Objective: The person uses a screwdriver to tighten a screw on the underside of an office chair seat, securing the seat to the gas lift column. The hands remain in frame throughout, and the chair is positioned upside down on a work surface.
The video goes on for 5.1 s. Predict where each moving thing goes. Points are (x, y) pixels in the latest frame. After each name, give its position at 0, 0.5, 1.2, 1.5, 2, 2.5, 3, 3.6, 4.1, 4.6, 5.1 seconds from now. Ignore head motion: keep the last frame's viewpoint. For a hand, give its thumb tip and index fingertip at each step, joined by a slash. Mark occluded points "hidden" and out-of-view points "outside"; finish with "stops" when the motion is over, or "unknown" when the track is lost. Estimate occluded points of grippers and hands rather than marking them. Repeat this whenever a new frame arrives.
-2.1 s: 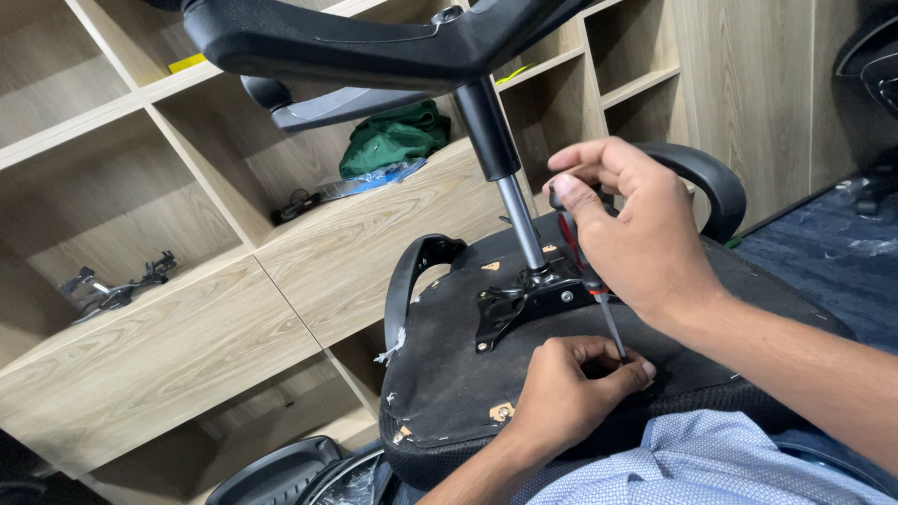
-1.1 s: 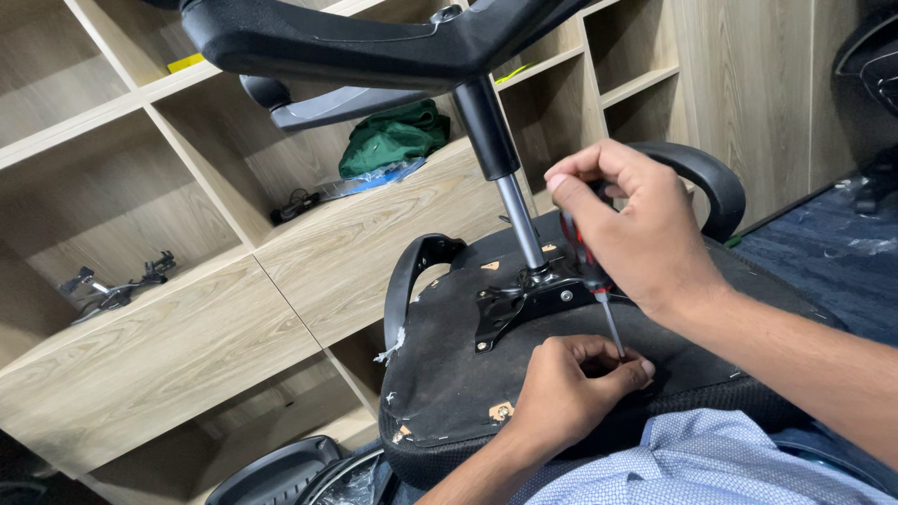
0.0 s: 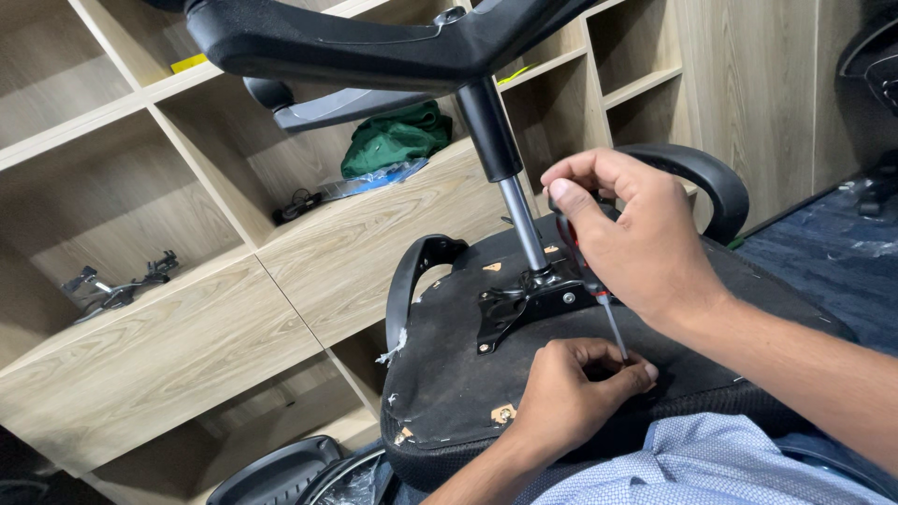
right hand: (554, 187)/(545, 185) (545, 201)/(542, 187) (550, 199)/(543, 185) (553, 197)/(545, 192) (551, 187)/(536, 184) (548, 197)/(543, 188) (535, 202)/(543, 192) (531, 208)/(542, 202) (551, 189)/(540, 183) (541, 201)/(536, 193) (547, 193)/(557, 180)

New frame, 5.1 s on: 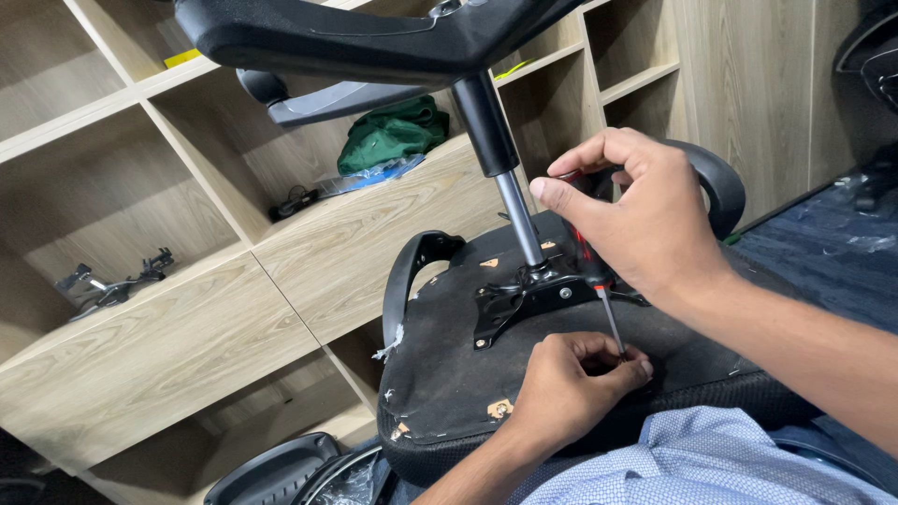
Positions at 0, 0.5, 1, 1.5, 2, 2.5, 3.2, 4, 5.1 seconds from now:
left hand: (646, 370)/(643, 369) (646, 370)/(641, 371) (646, 370)/(641, 372) (646, 370)/(643, 371) (641, 376)/(638, 372) (642, 376)/(639, 372) (643, 379)/(640, 366) (642, 379)/(635, 362) (637, 381)/(638, 348)
right hand: (543, 189)/(553, 176) (551, 181)/(544, 176) (550, 188)/(538, 179) (545, 192)/(543, 182) (539, 190)/(550, 181) (545, 193)/(538, 189) (538, 195)/(542, 188) (551, 181)/(544, 176) (544, 187)/(547, 176)

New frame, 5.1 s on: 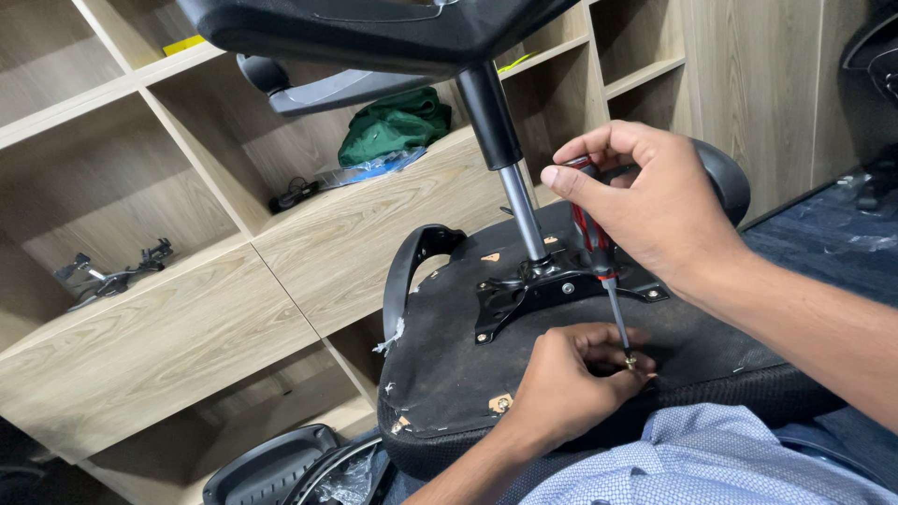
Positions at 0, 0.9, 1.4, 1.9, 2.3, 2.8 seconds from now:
left hand: (643, 378)/(645, 344) (648, 374)/(643, 358) (649, 372)/(653, 349) (652, 381)/(640, 363) (651, 377)/(635, 364) (648, 375)/(646, 360)

